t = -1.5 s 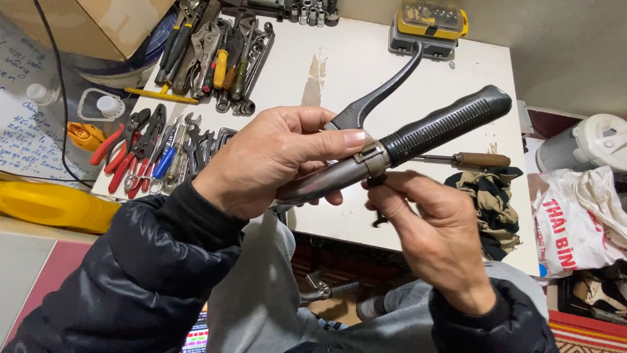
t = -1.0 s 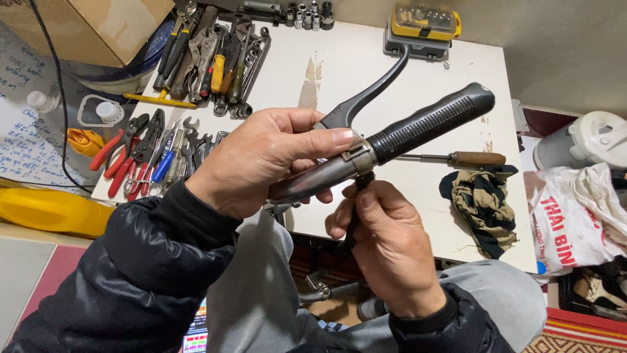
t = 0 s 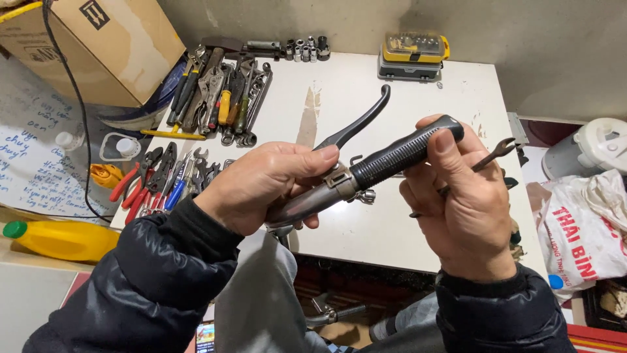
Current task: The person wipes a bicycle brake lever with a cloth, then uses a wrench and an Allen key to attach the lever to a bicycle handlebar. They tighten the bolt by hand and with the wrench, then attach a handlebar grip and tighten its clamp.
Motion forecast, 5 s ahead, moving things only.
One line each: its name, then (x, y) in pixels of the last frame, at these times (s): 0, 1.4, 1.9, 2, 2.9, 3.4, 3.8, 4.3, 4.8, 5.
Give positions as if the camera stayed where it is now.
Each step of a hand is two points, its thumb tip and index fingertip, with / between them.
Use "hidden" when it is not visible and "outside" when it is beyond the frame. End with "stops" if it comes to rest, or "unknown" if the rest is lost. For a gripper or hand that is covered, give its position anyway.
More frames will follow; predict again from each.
metal bicycle handlebar with black grip and brake lever: (331, 188) (340, 191) (340, 192) (341, 191) (342, 193) (340, 192) (343, 193) (345, 194) (342, 192) (340, 193)
dark open-end wrench: (472, 169) (392, 220) (389, 214) (388, 214) (363, 215) (343, 225) (368, 220) (389, 215) (381, 213) (354, 213)
left hand: (339, 151)/(342, 187) (347, 166)/(349, 193) (348, 168)/(344, 197) (348, 168)/(343, 197) (349, 168)/(349, 195) (345, 168)/(346, 194) (350, 170)/(344, 197) (352, 170)/(348, 189) (350, 168)/(346, 190) (347, 167)/(350, 188)
right hand: (443, 133)/(421, 134) (375, 216)/(364, 222) (370, 210)/(359, 208) (368, 210)/(358, 201) (362, 211)/(355, 220) (352, 220)/(349, 231) (368, 227)/(361, 221) (361, 215)/(365, 202) (358, 214)/(359, 206) (352, 217)/(355, 215)

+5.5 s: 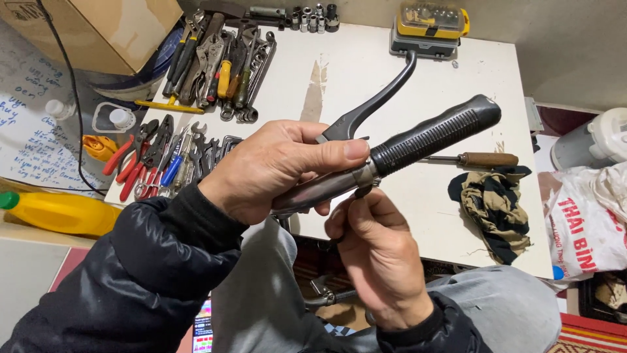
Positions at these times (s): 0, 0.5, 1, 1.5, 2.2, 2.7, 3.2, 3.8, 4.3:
dark open-end wrench: (350, 211) (352, 204) (383, 200) (389, 195) (367, 197) (351, 206) hidden (397, 177) hidden
left hand: (364, 151)/(360, 169) (358, 148)/(363, 168) (365, 149)/(359, 170) (368, 153)/(362, 174) (366, 151)/(358, 171) (365, 152)/(352, 170) (367, 158)/(361, 173) (372, 164)/(365, 164) (369, 164)/(363, 166)
right hand: (357, 205)/(354, 207) (363, 213)/(363, 209) (371, 204)/(377, 199) (372, 202)/(375, 192) (362, 208)/(367, 204) (355, 207)/(354, 216) (393, 192)/(389, 187) (403, 179)/(407, 181) (395, 186)/(396, 187)

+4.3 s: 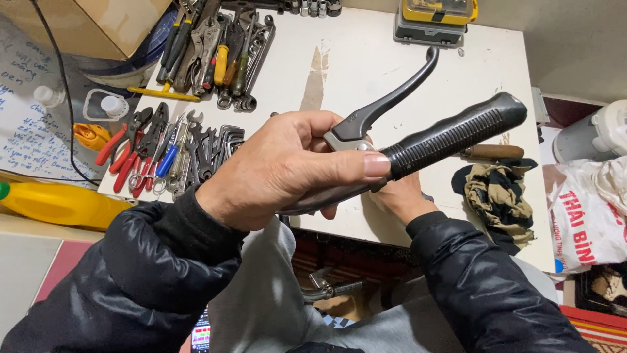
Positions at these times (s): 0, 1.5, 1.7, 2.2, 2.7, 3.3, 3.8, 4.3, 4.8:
small steel open-end wrench: hidden hidden hidden hidden (385, 214) (408, 214) (389, 214) (383, 211) (360, 214)
left hand: (381, 164)/(371, 164) (378, 169)/(371, 169) (381, 169)/(372, 167) (379, 167)/(370, 167) (384, 169)/(370, 173) (385, 173)/(375, 175) (389, 173)/(372, 176) (385, 177)/(372, 172) (387, 175)/(354, 173)
right hand: (397, 180)/(398, 181) (360, 182)/(359, 181) (356, 179)/(355, 177) (350, 199)/(348, 195) (386, 208)/(372, 202) (400, 217)/(384, 203) (383, 219)/(368, 216) (380, 215)/(364, 220) (365, 219)/(355, 208)

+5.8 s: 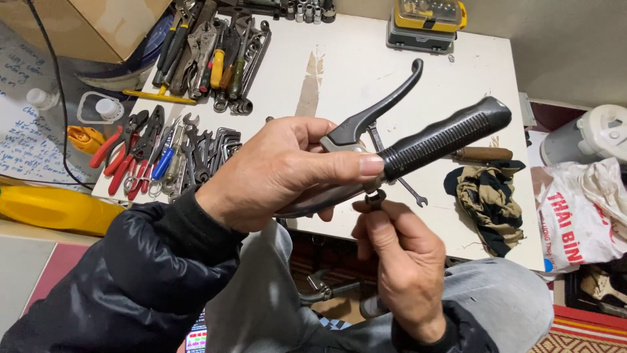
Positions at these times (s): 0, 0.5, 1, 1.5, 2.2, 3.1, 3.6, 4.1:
small steel open-end wrench: (376, 211) (389, 203) (379, 205) (361, 211) (356, 221) (367, 235) (375, 212) (371, 211)
left hand: (378, 166)/(365, 169) (381, 169)/(362, 175) (384, 170)/(361, 169) (382, 170)/(342, 168) (384, 174)/(361, 176) (383, 175)/(360, 175) (382, 176)/(368, 176) (380, 175)/(370, 174)
right hand: (374, 216)/(357, 210) (384, 207)/(372, 207) (375, 209)/(360, 209) (364, 209)/(349, 209) (363, 219)/(356, 238) (377, 223)/(360, 233) (380, 210)/(370, 224) (376, 206)/(364, 223)

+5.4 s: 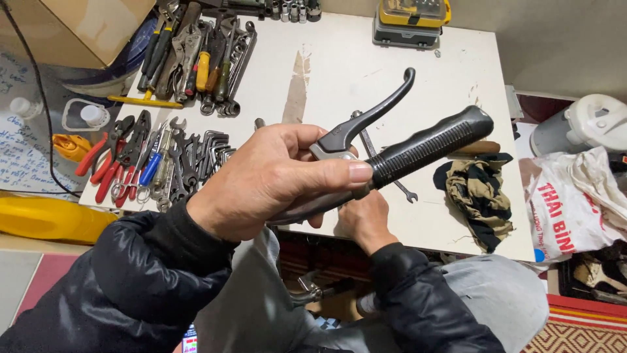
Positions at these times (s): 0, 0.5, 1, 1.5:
metal bicycle handlebar with black grip and brake lever: (351, 191) (353, 192) (351, 190) (321, 92)
left hand: (365, 173)/(349, 176) (368, 160)/(369, 179) (365, 121)/(354, 192) (264, 196)/(217, 140)
right hand: (369, 203)/(372, 210) (383, 211)/(405, 203) (401, 128)/(378, 123) (446, 73)/(418, 48)

